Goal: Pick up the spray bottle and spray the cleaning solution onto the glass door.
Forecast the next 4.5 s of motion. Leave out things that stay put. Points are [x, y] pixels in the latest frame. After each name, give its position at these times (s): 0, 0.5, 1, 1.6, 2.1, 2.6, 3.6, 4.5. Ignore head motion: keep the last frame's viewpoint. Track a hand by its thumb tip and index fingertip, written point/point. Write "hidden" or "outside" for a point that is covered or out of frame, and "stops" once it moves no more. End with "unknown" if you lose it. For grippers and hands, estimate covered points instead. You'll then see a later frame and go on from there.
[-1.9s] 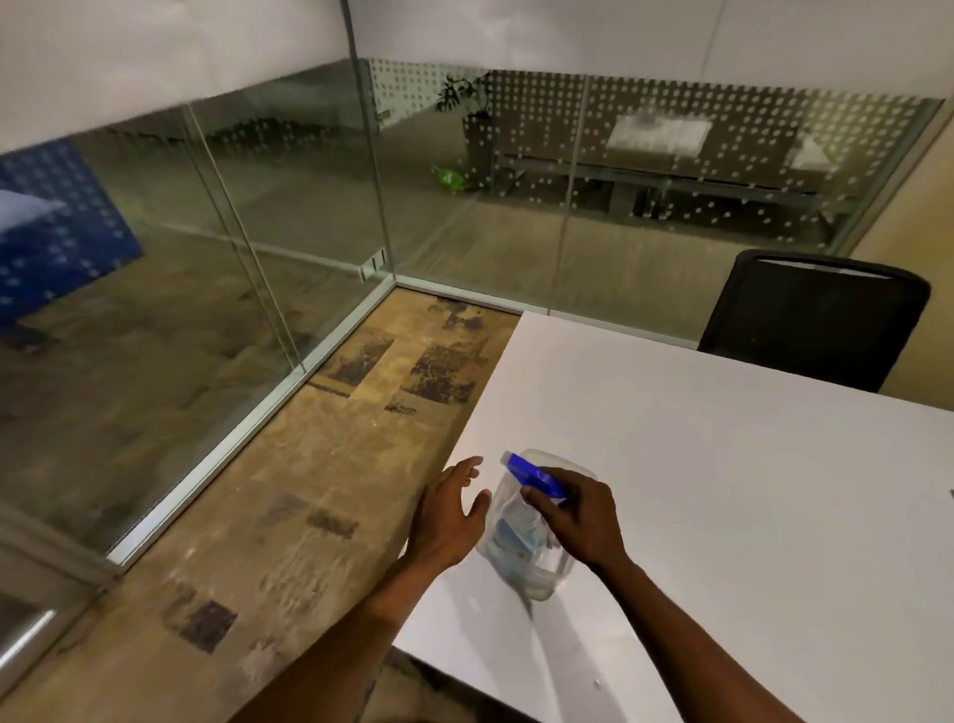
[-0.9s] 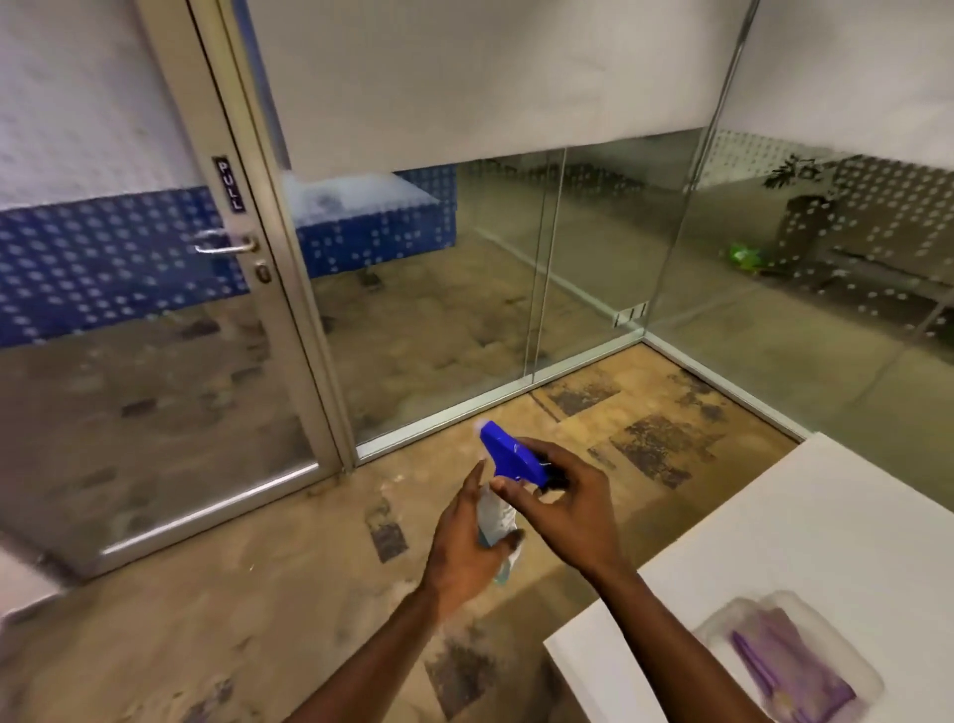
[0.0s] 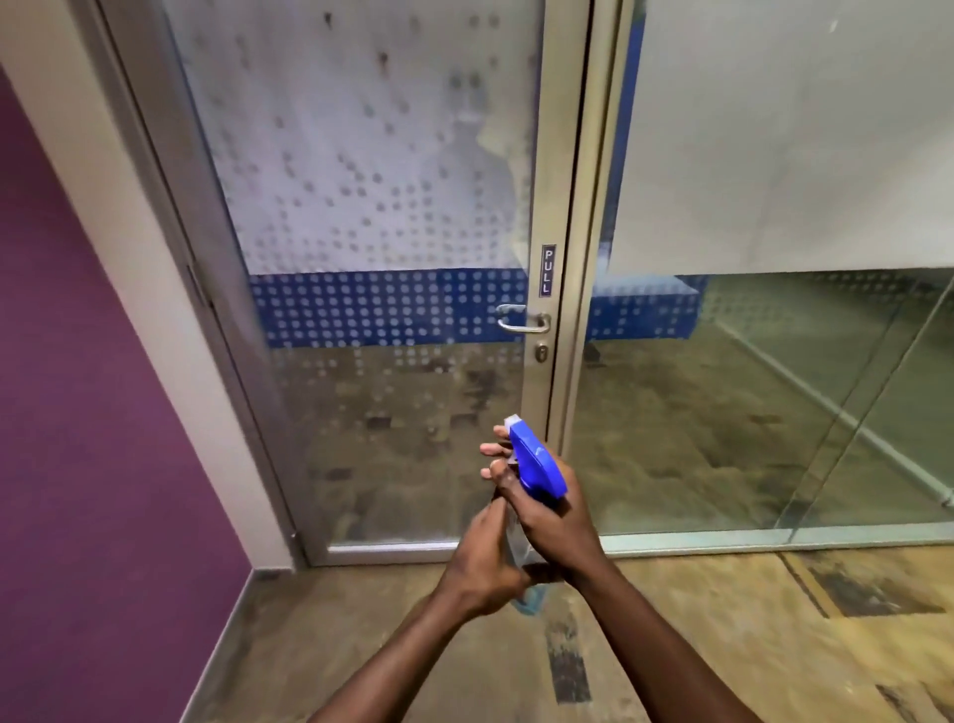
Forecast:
clear spray bottle with blue trigger: [529, 525] [464, 347] [421, 259] [362, 168] [362, 155] [368, 148] [375, 184] [357, 241]
left hand: [556, 569]/[541, 497] [484, 375]/[470, 338] [422, 283]/[402, 222] [299, 161]/[271, 124] [296, 161]/[272, 126] [298, 157]/[277, 126] [302, 170]/[279, 134] [307, 189]/[286, 156]
right hand: [496, 461]/[497, 431] [441, 297]/[440, 277] [404, 203]/[407, 213] [355, 92]/[356, 113] [356, 67]/[374, 100] [354, 56]/[379, 99] [379, 102]/[396, 135] [343, 173]/[364, 206]

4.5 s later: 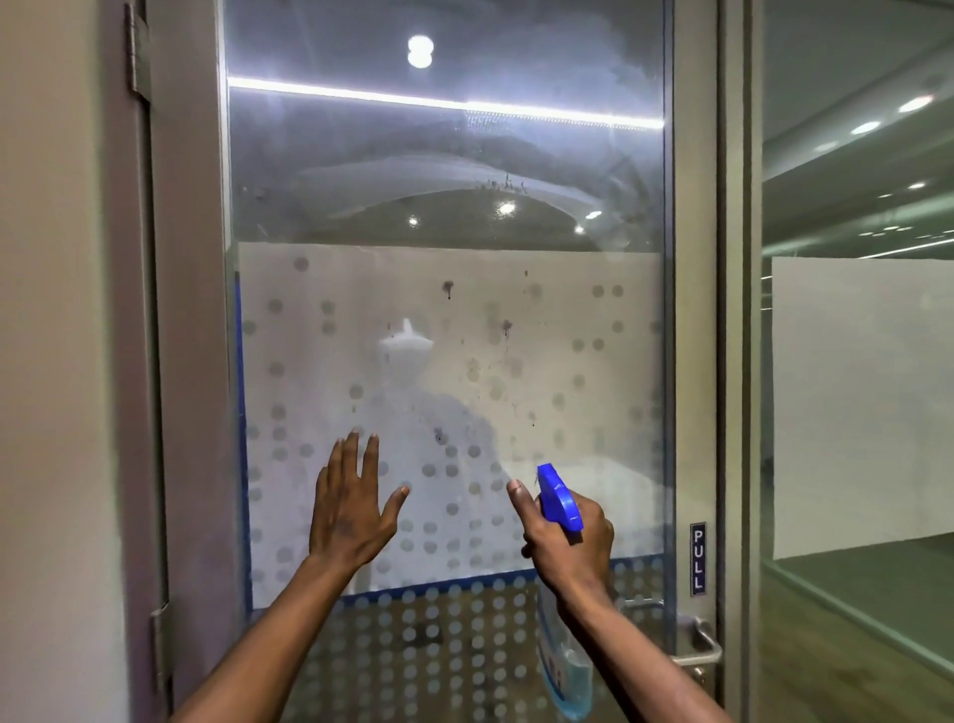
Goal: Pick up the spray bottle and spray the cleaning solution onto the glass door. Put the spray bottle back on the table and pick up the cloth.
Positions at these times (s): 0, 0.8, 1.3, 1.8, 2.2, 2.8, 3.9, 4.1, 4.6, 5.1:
clear spray bottle with blue trigger: [560, 608] [556, 693] outside outside outside hidden hidden hidden hidden hidden
left hand: [404, 485]/[370, 436] [506, 604]/[500, 612] [576, 663]/outside [726, 698]/outside outside unknown
right hand: [516, 481]/[542, 529] [534, 557]/[534, 574] [602, 594]/[602, 597] outside outside unknown

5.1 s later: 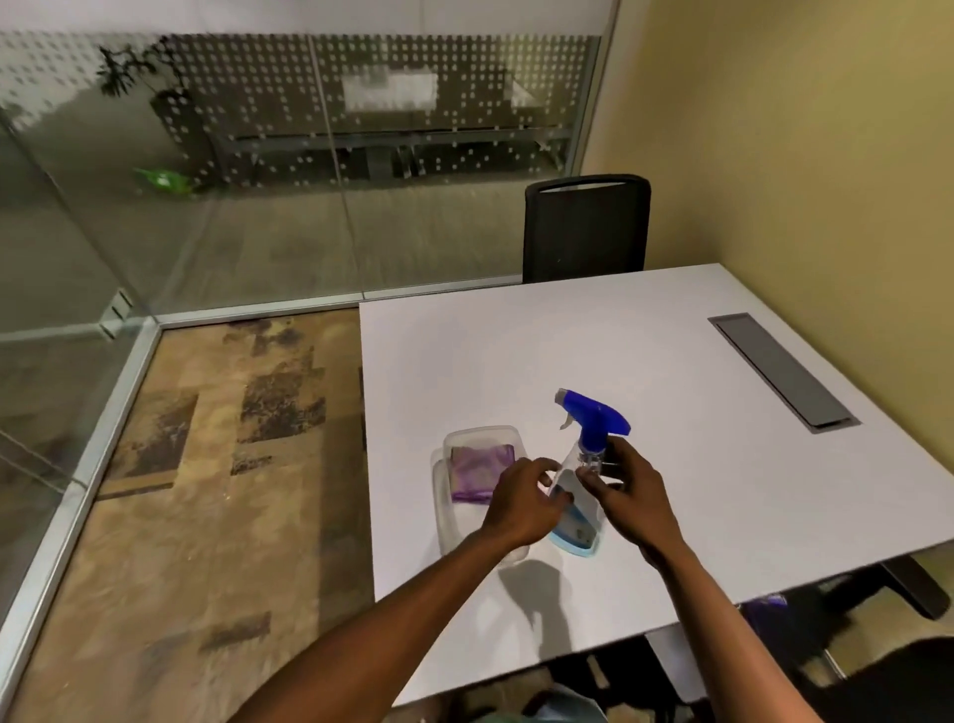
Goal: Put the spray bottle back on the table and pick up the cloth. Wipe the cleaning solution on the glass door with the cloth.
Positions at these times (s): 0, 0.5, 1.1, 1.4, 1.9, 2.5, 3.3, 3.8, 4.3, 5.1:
clear spray bottle with blue trigger: [581, 484] [596, 464] [592, 479] [589, 476] [589, 476] [589, 476] [589, 476] [589, 476] [589, 476] hidden
purple cloth: [480, 471] [480, 471] [480, 471] [480, 471] [480, 471] [492, 466] [485, 464] [485, 482] [439, 559] outside
left hand: [571, 487]/[557, 460] [587, 479]/[571, 454] [584, 497]/[560, 466] [558, 503]/[533, 471] [468, 513]/[446, 497] [442, 536]/[426, 518] [470, 479]/[446, 457] [455, 506]/[455, 511] [373, 559]/[385, 553] outside
right hand: [579, 474]/[585, 445] [592, 466]/[602, 437] [589, 492]/[594, 455] [600, 522]/[629, 518] [484, 497]/[480, 484] [465, 479]/[465, 476] [501, 435]/[494, 442] [509, 424]/[498, 422] [462, 460]/[459, 488] outside

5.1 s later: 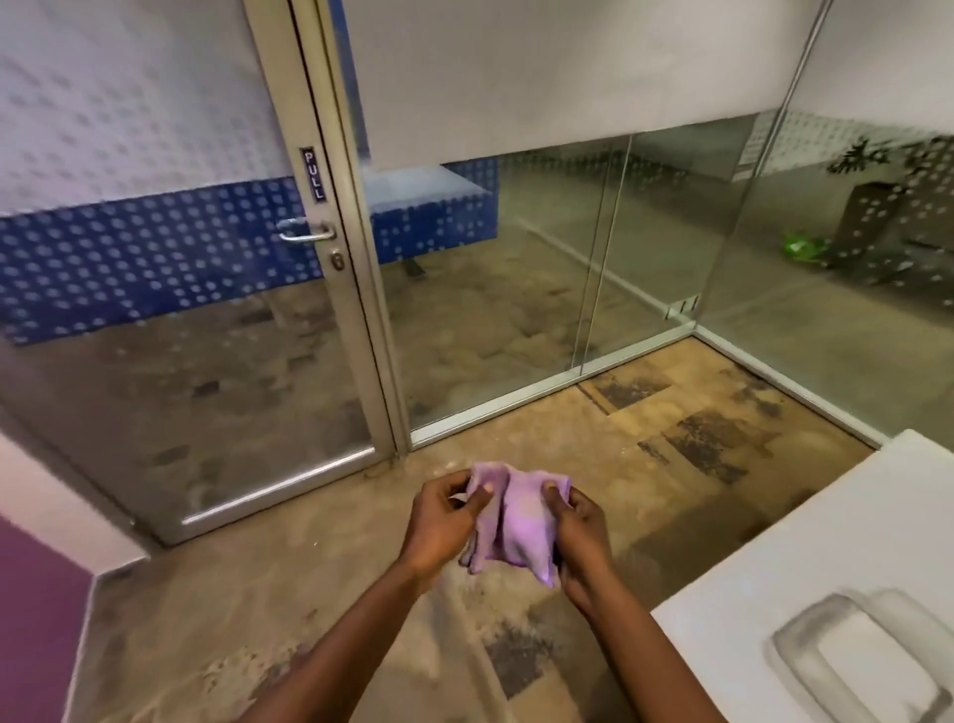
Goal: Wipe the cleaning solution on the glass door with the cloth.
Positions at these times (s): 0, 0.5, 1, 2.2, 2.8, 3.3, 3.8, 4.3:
purple cloth: [516, 519] [370, 471] [306, 378] [136, 289] [121, 328] [195, 276] [229, 229] [124, 176]
left hand: [487, 486]/[495, 476] [361, 445]/[370, 432] [299, 383]/[306, 364] [127, 265]/[134, 258] [148, 313]/[160, 309] [72, 230]/[55, 209] outside outside
right hand: [542, 485]/[533, 491] [375, 437]/[361, 444] [301, 372]/[294, 371] [149, 282]/[133, 291] unknown

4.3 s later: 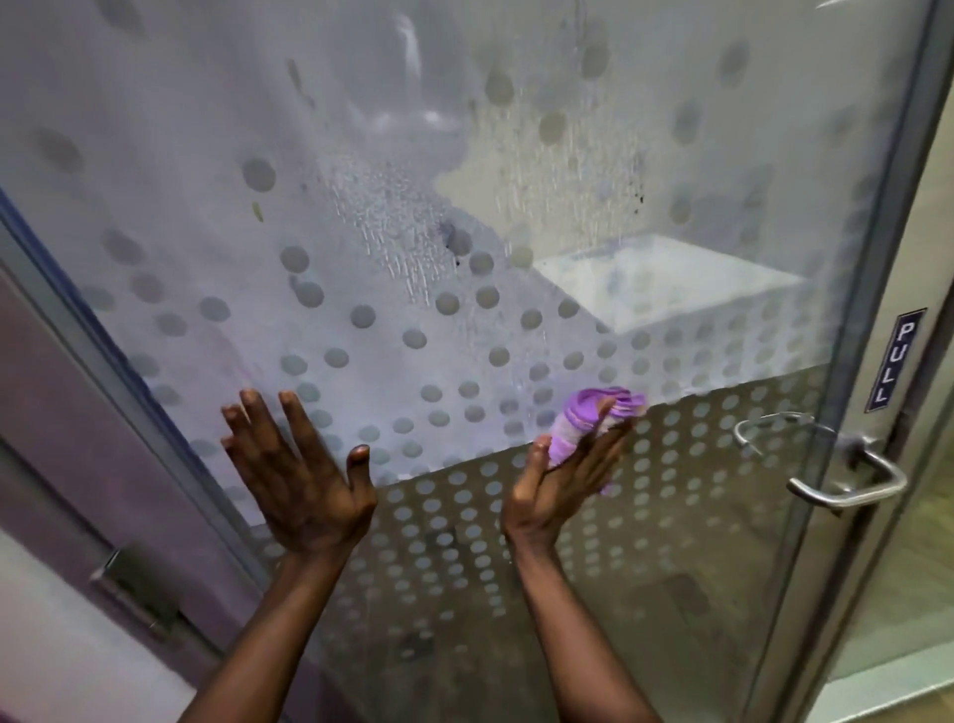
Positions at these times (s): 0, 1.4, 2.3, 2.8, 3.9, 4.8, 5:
purple cloth: [593, 425] [384, 452] [452, 380] [763, 257] [460, 233] [269, 259] [311, 275]
left hand: [350, 436]/[273, 393] [337, 464]/[284, 402] [383, 384]/[318, 318] [396, 376]/[324, 310] [371, 329]/[272, 245] [250, 349]/[151, 258] [275, 339]/[166, 251]
right hand: [551, 431]/[614, 411] [362, 487]/[340, 445] [429, 414]/[410, 357] [735, 259]/[806, 240] [418, 264]/[446, 183] [251, 314]/[205, 232] [311, 325]/[255, 257]

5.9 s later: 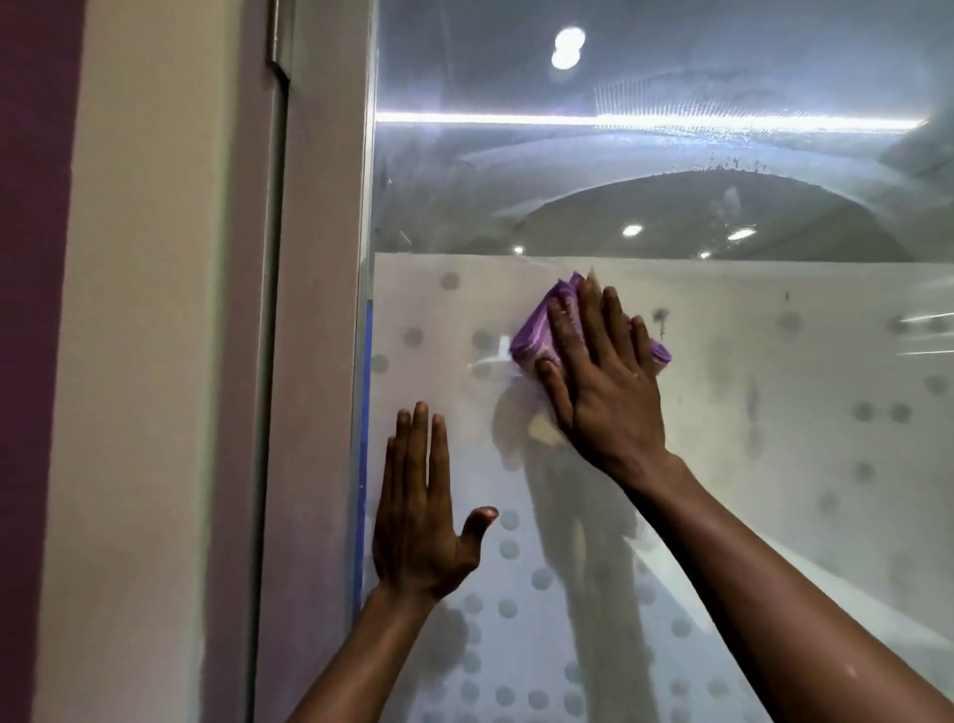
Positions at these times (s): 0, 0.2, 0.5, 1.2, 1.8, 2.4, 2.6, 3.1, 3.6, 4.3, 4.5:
purple cloth: [581, 334] [493, 322] [475, 463] [781, 422] [656, 434] [921, 436] [810, 552] outside [746, 455] [719, 300] [678, 377]
left hand: [494, 493]/[435, 412] [483, 493]/[421, 411] [479, 530]/[423, 436] [610, 461]/[562, 381] [609, 465]/[556, 380] [645, 464]/[602, 375] [644, 464]/[599, 374] [647, 460]/[595, 372] [628, 429]/[566, 345] [605, 407]/[546, 326] [601, 408]/[537, 329]
right hand: [549, 357]/[567, 300] [463, 351]/[473, 292] [449, 504]/[435, 445] [752, 429]/[788, 384] [617, 450]/[643, 392] [885, 421]/outside [776, 572]/[787, 511] outside [709, 485]/[723, 421] [684, 307]/[718, 255] [650, 400]/[657, 342]

